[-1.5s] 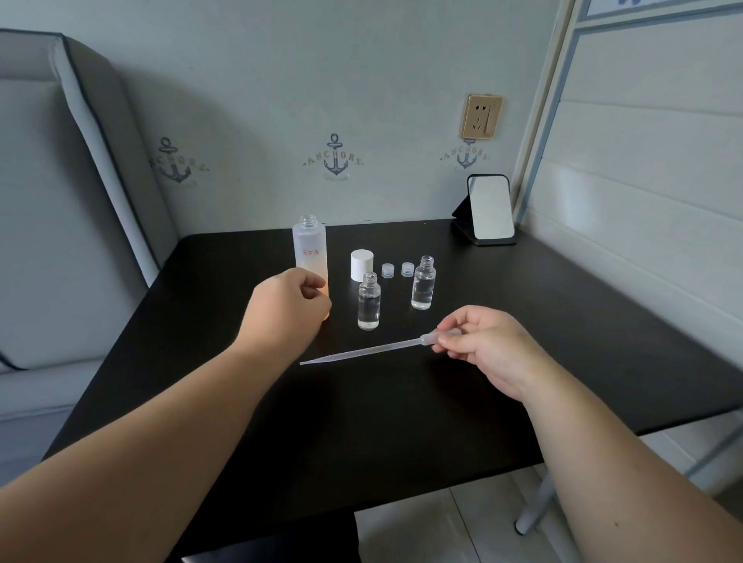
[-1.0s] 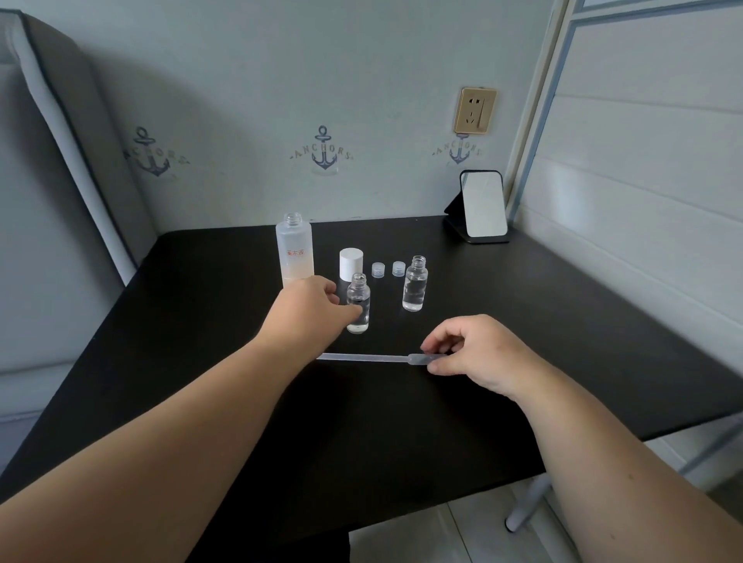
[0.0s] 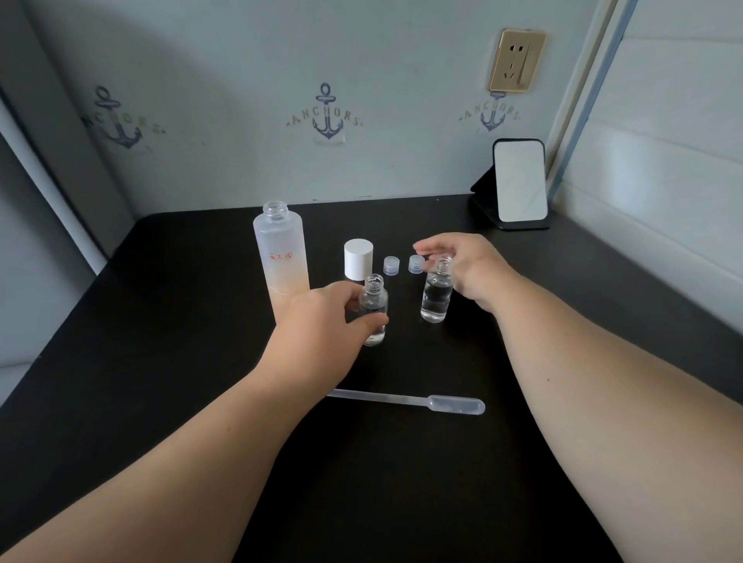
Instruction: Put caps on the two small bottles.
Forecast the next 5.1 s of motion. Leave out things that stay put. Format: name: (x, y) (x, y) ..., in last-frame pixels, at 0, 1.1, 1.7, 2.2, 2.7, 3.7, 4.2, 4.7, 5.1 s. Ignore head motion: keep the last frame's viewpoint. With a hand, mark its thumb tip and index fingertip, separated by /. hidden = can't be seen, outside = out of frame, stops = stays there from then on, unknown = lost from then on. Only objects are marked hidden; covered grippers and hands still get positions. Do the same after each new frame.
small clear bottle: (374, 312) (388, 320) (390, 321) (391, 322) (392, 321) (392, 321) (390, 321) (388, 318) (376, 308)
small translucent cap: (417, 263) (468, 240) (409, 296) (411, 299) (414, 299) (413, 297) (409, 298) (403, 290) (378, 275)
left hand: (380, 309)/(367, 288) (401, 316)/(393, 301) (401, 325)/(401, 312) (403, 324)/(399, 314) (405, 325)/(399, 315) (403, 322)/(401, 313) (402, 320)/(398, 313) (397, 317)/(396, 300) (383, 302)/(367, 293)
right hand: (434, 272)/(415, 253) (472, 230)/(472, 216) (418, 293)/(409, 270) (411, 297)/(412, 280) (418, 295)/(409, 266) (407, 296)/(407, 270) (406, 301)/(400, 270) (406, 292)/(409, 265) (483, 272)/(474, 249)

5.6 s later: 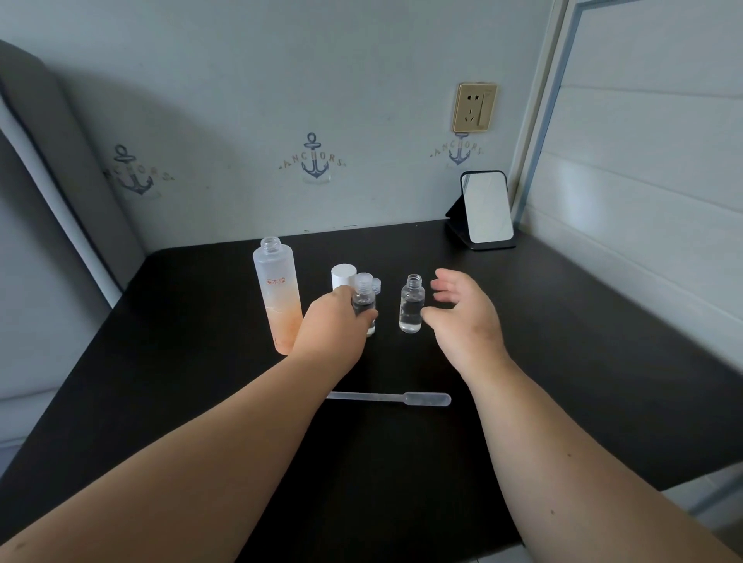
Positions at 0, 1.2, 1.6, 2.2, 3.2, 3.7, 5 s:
small clear bottle: (365, 309) (350, 297) stops
small clear bottle: (411, 306) (378, 312) (363, 310) (356, 314) (374, 327) stops
small translucent cap: (363, 282) (348, 273) stops
small translucent cap: (376, 286) (376, 286) (375, 285) (373, 285) (384, 293) (389, 300) (386, 302)
left hand: (369, 304)/(353, 303) (384, 335)/(371, 314) (377, 324)/(372, 318) (369, 326)/(355, 311) (385, 338)/(377, 336) stops
right hand: (427, 315)/(434, 272) (376, 315)/(381, 279) (375, 327)/(373, 286) (369, 288)/(369, 274) (389, 293)/(383, 275) (384, 302)/(388, 288) (386, 301)/(379, 278)

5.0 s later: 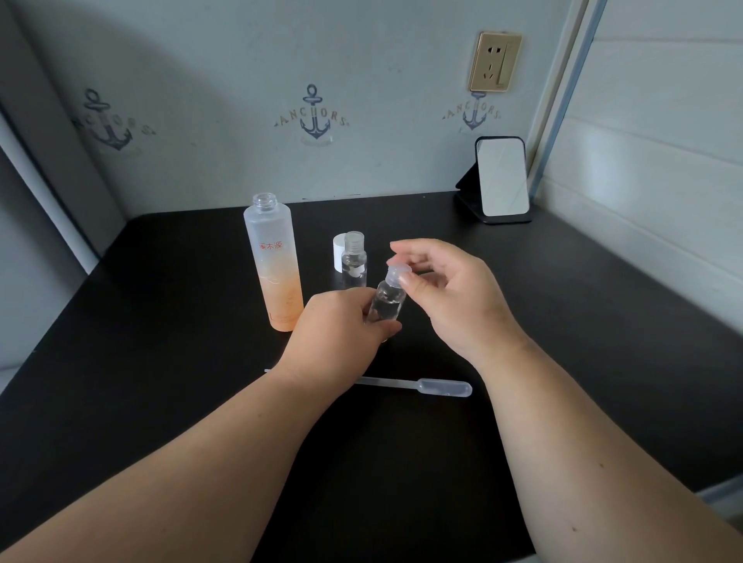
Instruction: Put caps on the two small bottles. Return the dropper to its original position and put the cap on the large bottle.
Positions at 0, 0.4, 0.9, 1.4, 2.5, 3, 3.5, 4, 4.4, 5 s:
clear plastic dropper: (380, 382) (380, 382) (380, 382) (380, 382) (380, 382) (380, 382) (366, 376) (377, 318) (391, 300) (512, 270)
small clear bottle: (385, 303) (385, 302) (386, 303) (397, 286) (407, 271) stops
small translucent cap: (398, 274) (398, 272) (398, 275) (411, 253) (412, 238) stops
left hand: (397, 317)/(388, 308) (396, 318)/(390, 309) (395, 316)/(389, 309) (399, 310)/(380, 288) (343, 293)/(347, 278) (320, 295)/(327, 299) (265, 334)/(273, 345) (262, 333)/(279, 334) (260, 327)/(280, 326) (341, 222)/(365, 225)
right hand: (398, 272)/(391, 246) (395, 272)/(391, 254) (397, 273)/(388, 252) (409, 256)/(400, 232) (411, 242)/(406, 221) (404, 292)/(408, 280) (379, 383)/(389, 376) (405, 330)/(404, 342) (423, 312)/(406, 316) (556, 293)/(539, 300)

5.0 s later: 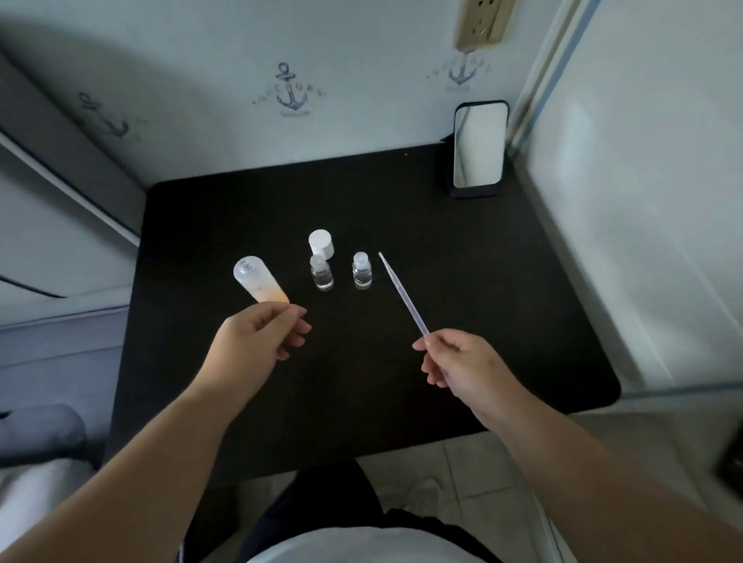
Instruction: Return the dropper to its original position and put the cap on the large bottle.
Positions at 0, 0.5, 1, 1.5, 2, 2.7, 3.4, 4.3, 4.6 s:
clear plastic dropper: (413, 312) (579, 385) outside outside outside hidden hidden hidden hidden
left hand: (290, 310)/(305, 311) (443, 295)/(454, 308) (709, 491)/(720, 519) outside outside unknown
right hand: (427, 341)/(413, 347) (571, 418)/(548, 414) outside outside outside unknown

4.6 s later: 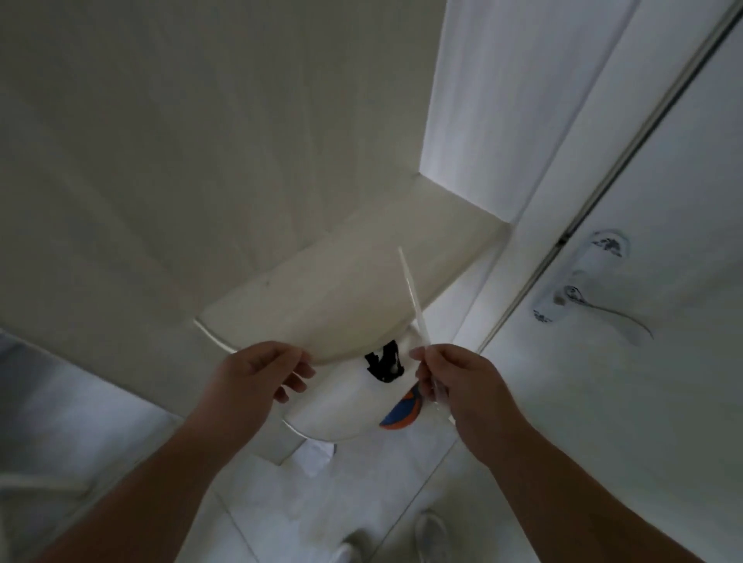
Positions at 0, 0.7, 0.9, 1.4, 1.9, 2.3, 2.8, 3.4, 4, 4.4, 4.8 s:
clear plastic dropper: (423, 327) (338, 274) (336, 278) hidden hidden hidden hidden hidden hidden hidden hidden
left hand: (288, 353)/(310, 363) (224, 396)/(247, 386) (211, 417)/(234, 408) (158, 500)/(179, 484) outside outside outside outside outside outside outside
right hand: (429, 353)/(411, 361) (351, 275)/(346, 271) (349, 281)/(343, 274) (297, 325)/(296, 317) (142, 501)/(148, 517) outside outside outside outside outside outside

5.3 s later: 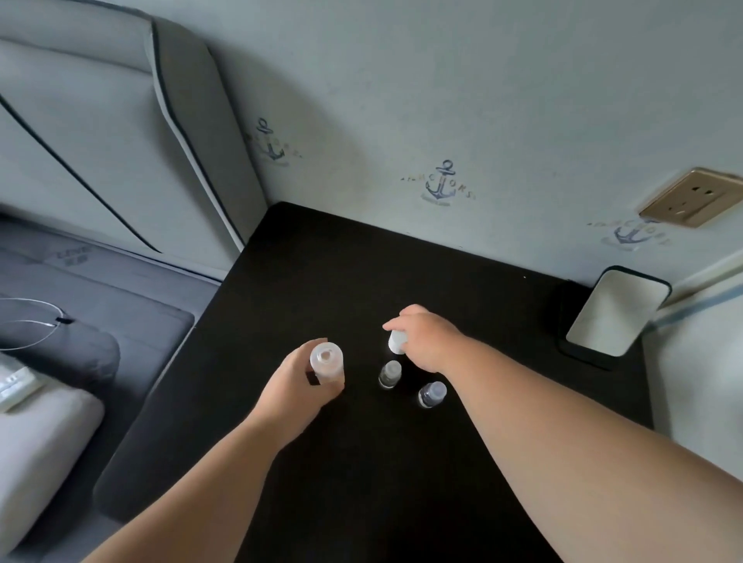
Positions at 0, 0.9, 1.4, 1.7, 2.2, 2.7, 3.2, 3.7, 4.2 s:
large frosted orange bottle: (326, 366) (338, 350) (340, 356) (351, 358) (344, 356) (342, 352) (353, 352) (354, 352) (348, 342)
large white cap: (398, 341) (365, 319) (366, 325) (367, 326) (369, 326) (370, 312) (380, 313) (381, 313) (378, 303)
left hand: (341, 381)/(326, 336) (354, 359)/(341, 336) (357, 364)/(348, 338) (361, 364)/(355, 346) (355, 370)/(351, 337) (356, 362)/(349, 327) (366, 364)/(355, 330) (368, 357)/(357, 331) (362, 349)/(349, 316)
right hand: (419, 343)/(386, 326) (373, 319)/(354, 289) (358, 309)/(379, 309) (344, 301)/(359, 306) (357, 335)/(356, 323) (360, 324)/(352, 292) (361, 298)/(355, 284) (361, 290)/(350, 273) (369, 311)/(356, 264)

